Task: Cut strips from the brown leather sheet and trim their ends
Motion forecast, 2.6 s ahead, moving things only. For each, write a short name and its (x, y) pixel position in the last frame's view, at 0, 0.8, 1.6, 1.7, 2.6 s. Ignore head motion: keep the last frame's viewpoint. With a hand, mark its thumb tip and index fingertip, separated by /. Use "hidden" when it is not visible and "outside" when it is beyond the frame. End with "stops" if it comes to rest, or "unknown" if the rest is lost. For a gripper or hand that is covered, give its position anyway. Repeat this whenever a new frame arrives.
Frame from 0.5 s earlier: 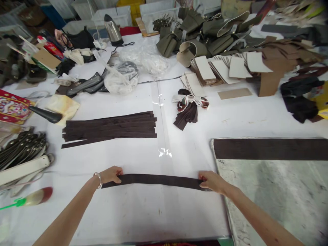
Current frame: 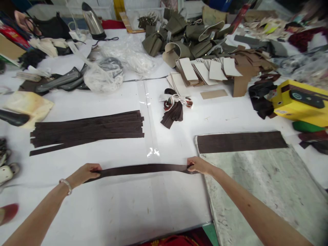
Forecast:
thin stack of brown leather strips: (145, 169) (138, 169) (146, 168) (148, 168) (154, 169)
left hand: (101, 174)/(100, 176) (93, 185)/(97, 175) (178, 168)/(179, 169) (178, 168)/(179, 169) (183, 174)/(183, 175)
right hand: (190, 169)/(190, 169) (197, 182)/(191, 174) (205, 178)/(201, 174) (205, 177)/(201, 174) (196, 172)/(194, 173)

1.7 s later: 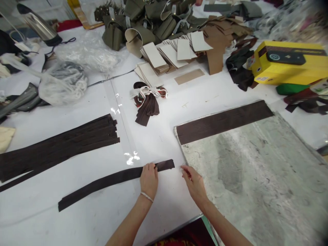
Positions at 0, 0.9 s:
left hand: (155, 168)/(157, 169) (157, 175)/(157, 176)
right hand: (184, 171)/(181, 168) (171, 169)/(170, 170)

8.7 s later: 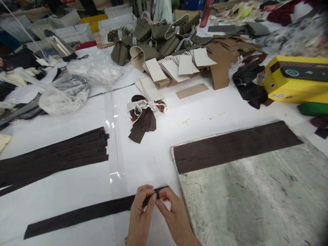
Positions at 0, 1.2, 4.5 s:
brown leather strip: (110, 207) (155, 200) (221, 164)
left hand: (155, 196)/(155, 196) (145, 206)/(142, 206) unknown
right hand: (157, 199)/(157, 200) (228, 186)/(230, 192) (310, 143)/(310, 148)

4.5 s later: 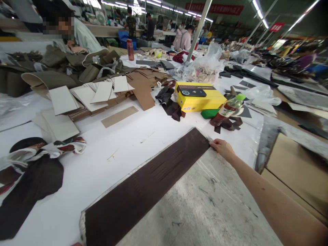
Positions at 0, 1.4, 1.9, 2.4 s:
brown leather strip: (164, 191) (164, 186) (167, 184) (175, 178)

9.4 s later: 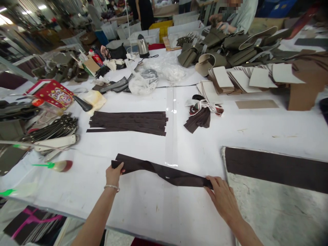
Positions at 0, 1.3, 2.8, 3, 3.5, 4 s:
brown leather strip: (161, 174) (172, 180) (159, 175) stops
left hand: (125, 163)/(122, 164) (155, 184)/(155, 180) (200, 178)/(198, 179) (199, 178)/(199, 180) (196, 175)/(198, 179) (194, 173)/(196, 181)
right hand: (208, 185)/(207, 178) (209, 184)/(205, 177) (231, 190)/(226, 189) (229, 187)/(224, 186) (226, 174)/(218, 171) (209, 173)/(214, 162)

